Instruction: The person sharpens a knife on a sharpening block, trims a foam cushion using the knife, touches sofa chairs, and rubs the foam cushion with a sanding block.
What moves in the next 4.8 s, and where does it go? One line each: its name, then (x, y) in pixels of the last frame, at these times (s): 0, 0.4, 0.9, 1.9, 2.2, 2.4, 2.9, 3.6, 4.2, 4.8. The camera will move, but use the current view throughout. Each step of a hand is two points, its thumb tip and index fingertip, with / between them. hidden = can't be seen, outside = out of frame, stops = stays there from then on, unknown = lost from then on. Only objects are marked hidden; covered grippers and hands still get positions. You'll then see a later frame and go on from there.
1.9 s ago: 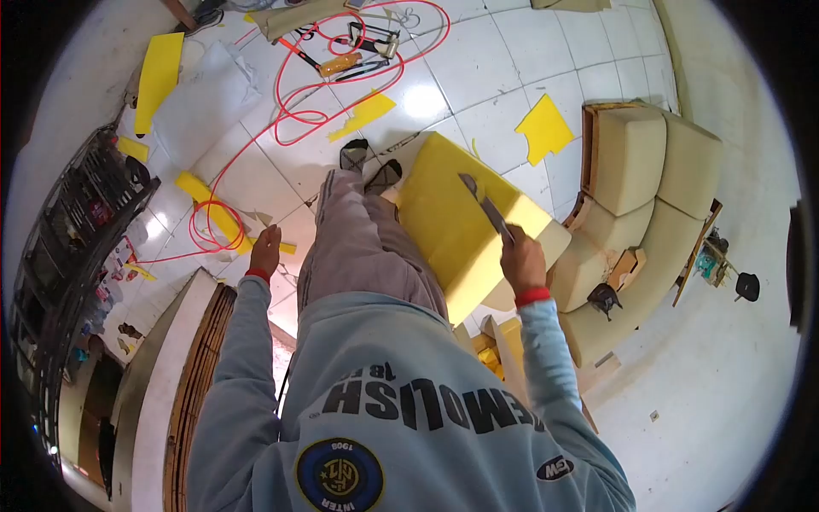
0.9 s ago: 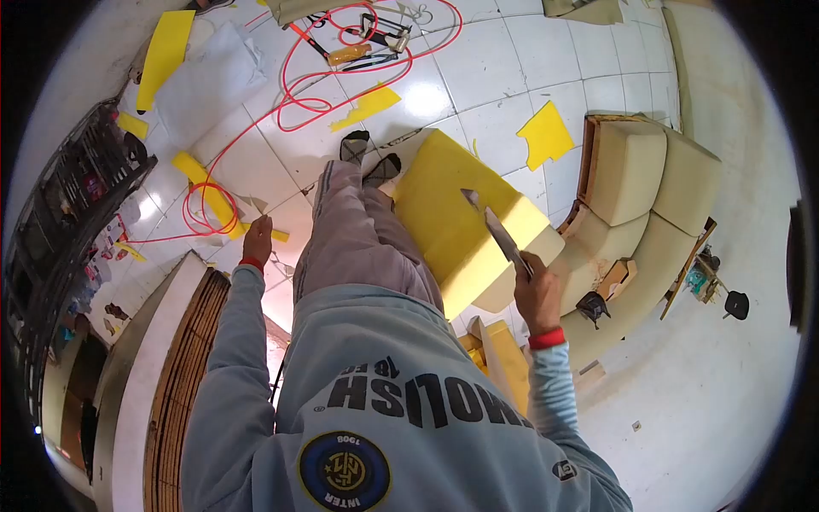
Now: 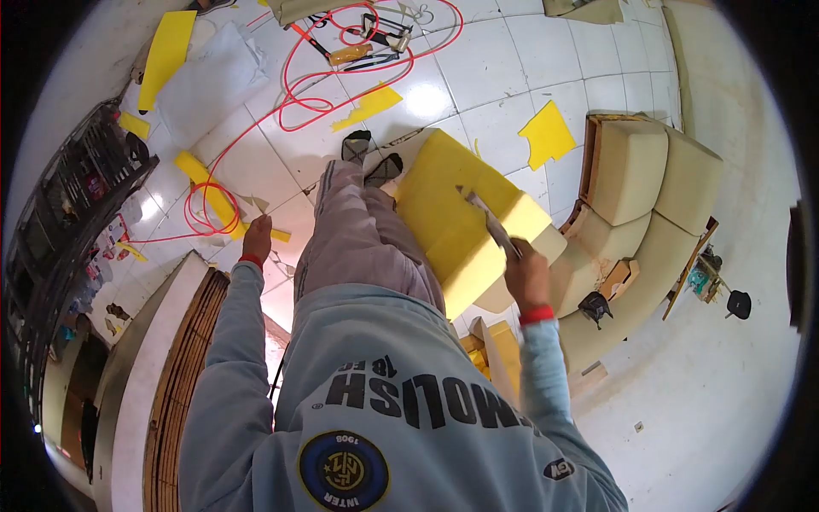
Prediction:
long steel knife: (494, 227) (494, 230) (485, 219) (488, 244) (484, 237) (493, 257) (491, 261) (479, 258) (473, 263) (463, 242)
left hand: (268, 217)/(267, 217) (271, 221)/(269, 218) (271, 221)/(269, 219) (263, 229)/(263, 226) (268, 231)/(267, 228) stops
right hand: (513, 249)/(514, 243) (513, 252)/(513, 246) (501, 240)/(505, 234) (505, 263)/(506, 256) (494, 247)/(496, 243) (516, 282)/(517, 275) (512, 284)/(513, 277) (496, 275)/(498, 268) (492, 288)/(495, 280) (473, 265)/(476, 258)

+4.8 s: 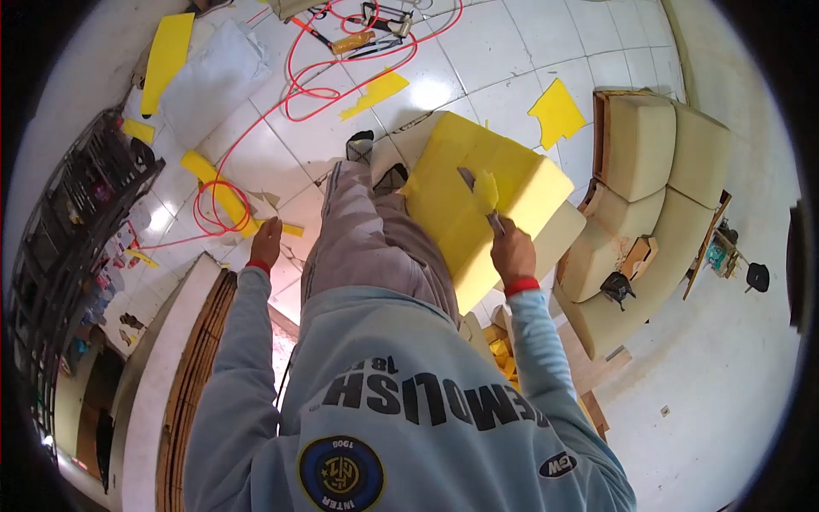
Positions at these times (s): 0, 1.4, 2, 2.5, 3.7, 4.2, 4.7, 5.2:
long steel knife: (488, 207) (491, 245) (482, 230) (475, 230) (470, 255) (466, 263) (466, 243) (464, 250)
left hand: (275, 220)/(274, 217) (270, 225)/(270, 222) (272, 227)/(272, 224) (267, 236)/(266, 232) (273, 256)/(269, 251) (412, 244)/(413, 236) (434, 257)/(432, 249) (428, 247)/(413, 228)
right hand: (500, 231)/(502, 225) (512, 274)/(514, 265) (494, 239)/(496, 235) (489, 242)/(493, 236) (492, 276)/(495, 269) (491, 293)/(495, 284) (476, 255)/(481, 249) (481, 266)/(484, 259)

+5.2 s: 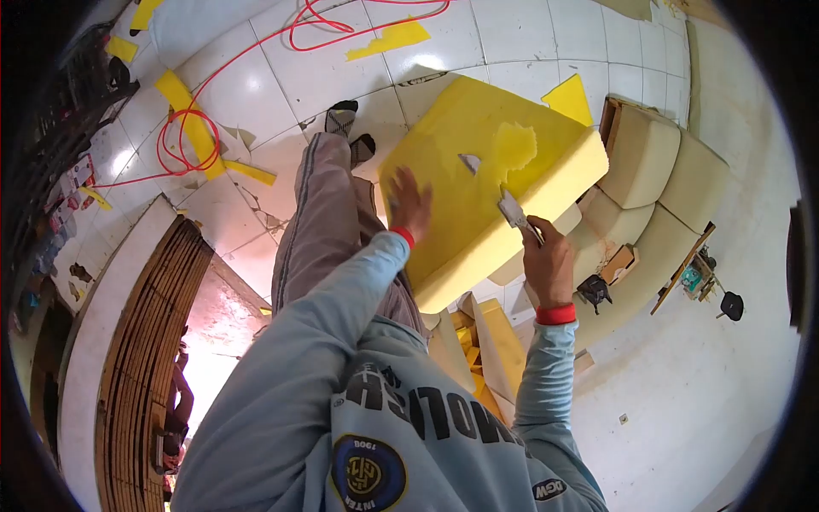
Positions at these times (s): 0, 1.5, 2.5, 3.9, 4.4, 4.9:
long steel knife: (509, 206) (495, 226) (487, 240) (474, 270) (465, 284) (459, 286)
left hand: (441, 204)/(425, 179) (245, 254)/(246, 251) (258, 257)/(259, 252) (246, 264)/(245, 258) stops
right hand: (530, 229)/(532, 221) (513, 244)/(520, 234) (505, 256)/(510, 247) (500, 295)/(503, 284) (496, 315)/(502, 302) (488, 317)/(493, 304)

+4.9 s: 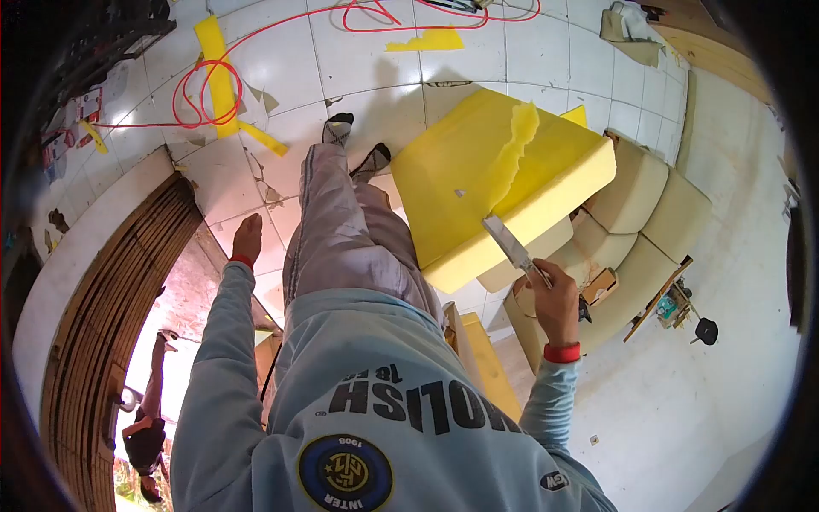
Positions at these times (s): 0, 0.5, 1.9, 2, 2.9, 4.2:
long steel knife: (505, 239) (499, 241) (475, 249) (467, 240) (459, 249) (451, 272)
left hand: (258, 218)/(257, 215) (258, 220)/(256, 216) (248, 246)/(247, 242) (250, 246)/(250, 241) (248, 248)/(248, 244) (242, 244)/(241, 240)
right hand: (533, 268)/(534, 260) (528, 269)/(529, 261) (499, 267)/(502, 261) (482, 251)/(487, 245) (473, 256)/(476, 252) (478, 291)/(481, 283)

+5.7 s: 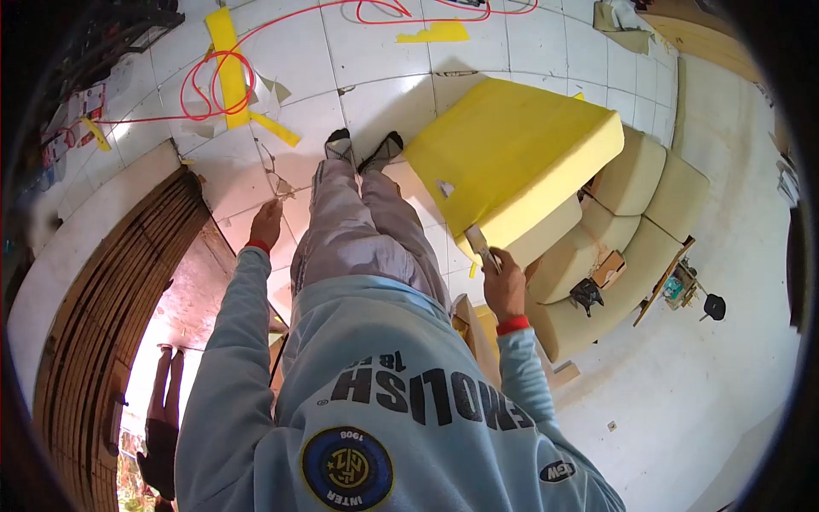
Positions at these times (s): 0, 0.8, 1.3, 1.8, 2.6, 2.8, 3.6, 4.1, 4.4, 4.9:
long steel knife: (475, 237) (468, 245) (468, 253) (449, 243) (458, 307) (457, 308) (457, 311) (448, 318) (450, 316) (467, 311)
thin yellow foam strip: hidden hidden (479, 210) (478, 207) (259, 102) (235, 96) stops
left hand: (278, 203)/(276, 199) (441, 171)/(441, 166) (507, 179)/(499, 169) (489, 218)/(484, 185) (342, 161)/(329, 149) (435, 199)/(431, 201) (399, 181)/(386, 180) (489, 187)/(476, 188) (540, 164)/(523, 168) (557, 131)/(539, 137)
right hand: (490, 259)/(494, 252) (485, 274)/(489, 266) (475, 276)/(481, 264) (452, 256)/(458, 246) (474, 339)/(478, 332) (473, 343)/(476, 336) (468, 343)/(470, 339) (458, 348)/(458, 346) (461, 344)/(460, 342) (477, 339)/(477, 338)

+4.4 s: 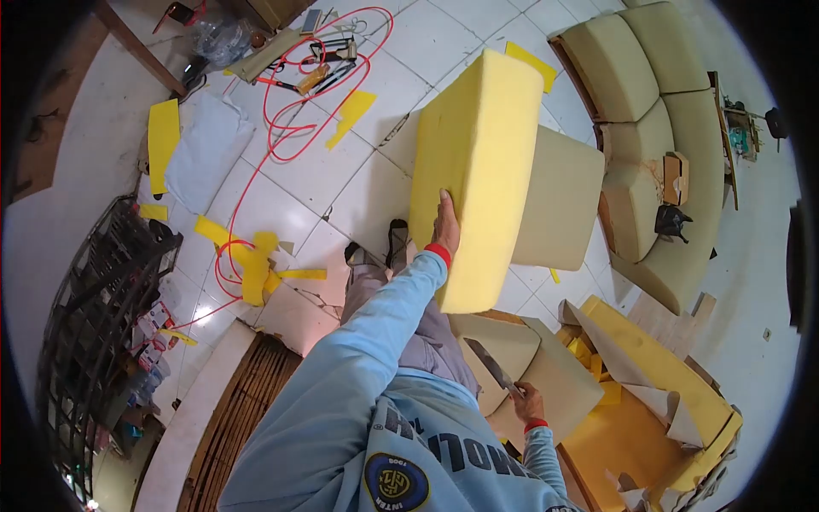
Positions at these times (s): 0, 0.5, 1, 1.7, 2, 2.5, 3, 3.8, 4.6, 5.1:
long steel knife: (493, 367) (510, 353) (532, 318) (512, 47) (450, 64) (439, 80) (437, 97) (448, 94) (421, 170) (572, 184)
left hand: (443, 192)/(453, 197) (442, 139)/(452, 149) (444, 105)/(451, 121) (456, 116)/(448, 125) (461, 151)/(448, 152) (455, 150)/(446, 152) (449, 199)/(444, 191) (317, 220)/(308, 199) (326, 231)/(316, 212) (416, 170)/(409, 157)
right hand: (513, 390)/(516, 386) (531, 376)/(534, 373) (553, 344)/(557, 340) (567, 91)/(566, 80) (484, 72)/(483, 66) (473, 97)/(471, 88) (463, 134)/(463, 119) (450, 152)/(460, 136) (435, 241)/(444, 215) (533, 272)/(554, 264)

